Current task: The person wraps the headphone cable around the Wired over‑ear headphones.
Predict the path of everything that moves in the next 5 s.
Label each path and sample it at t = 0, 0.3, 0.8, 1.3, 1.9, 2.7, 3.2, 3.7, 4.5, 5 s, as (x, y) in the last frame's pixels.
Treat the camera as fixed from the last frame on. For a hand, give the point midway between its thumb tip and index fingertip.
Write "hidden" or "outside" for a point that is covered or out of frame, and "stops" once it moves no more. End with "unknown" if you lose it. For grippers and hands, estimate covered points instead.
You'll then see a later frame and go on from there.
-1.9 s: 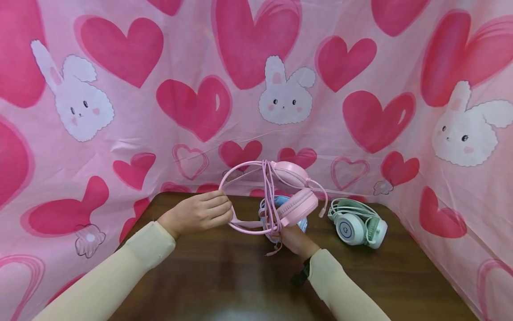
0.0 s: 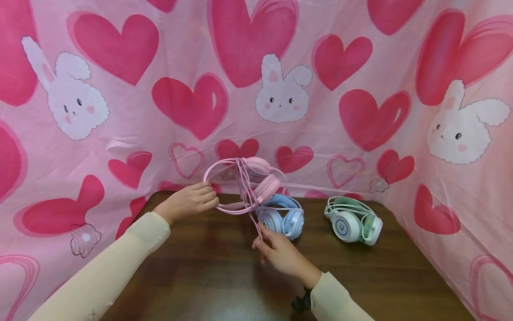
pink wired over-ear headphones: (247, 185) (245, 190) (247, 198) (250, 205) (247, 211) (251, 225) (252, 232) (249, 234) (243, 228) (240, 225)
left hand: (211, 201) (211, 205) (213, 213) (217, 221) (213, 227) (214, 234) (211, 237) (203, 231) (198, 215) (202, 209)
right hand: (255, 235) (259, 230) (263, 222) (254, 218) (243, 214) (251, 201) (254, 204) (260, 212) (259, 220) (258, 218)

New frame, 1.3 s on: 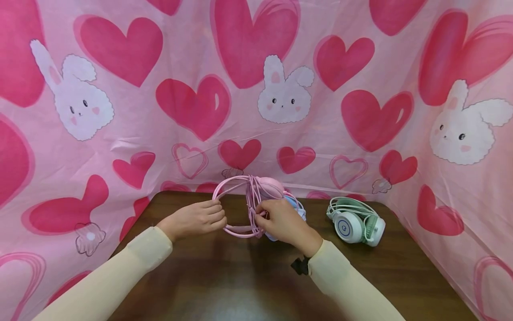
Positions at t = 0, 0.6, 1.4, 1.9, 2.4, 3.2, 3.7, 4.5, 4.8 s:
pink wired over-ear headphones: (252, 205) (249, 211) (253, 225) (254, 232) (251, 234) (245, 228) (242, 225) (244, 212) (247, 209)
left hand: (219, 221) (215, 226) (216, 233) (213, 236) (205, 230) (201, 215) (204, 209) (198, 200) (201, 219)
right hand: (256, 218) (246, 214) (253, 201) (256, 204) (262, 212) (261, 220) (260, 218) (264, 208) (266, 208)

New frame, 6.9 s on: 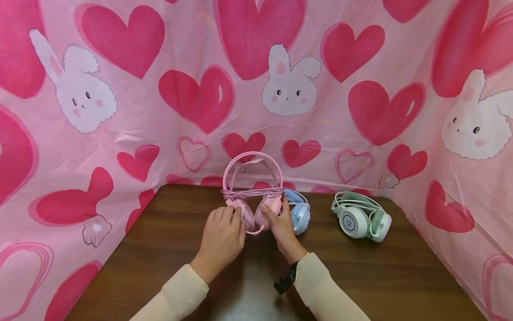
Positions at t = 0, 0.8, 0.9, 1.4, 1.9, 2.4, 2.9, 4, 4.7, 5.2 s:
pink wired over-ear headphones: (253, 195) (248, 195) (247, 195) (255, 191) (249, 193) (248, 195) (240, 199) (220, 210) (213, 207) (212, 207)
left hand: (241, 218) (254, 229) (254, 229) (236, 214) (227, 205) (226, 206) (218, 208) (195, 205) (190, 199) (190, 198)
right hand: (272, 200) (266, 199) (266, 199) (274, 197) (268, 198) (267, 200) (259, 205) (238, 211) (224, 210) (222, 210)

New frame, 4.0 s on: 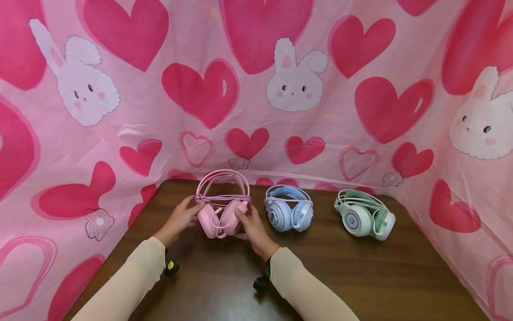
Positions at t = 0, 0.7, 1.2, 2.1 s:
right hand: (241, 207) (227, 207) (225, 206) (222, 206)

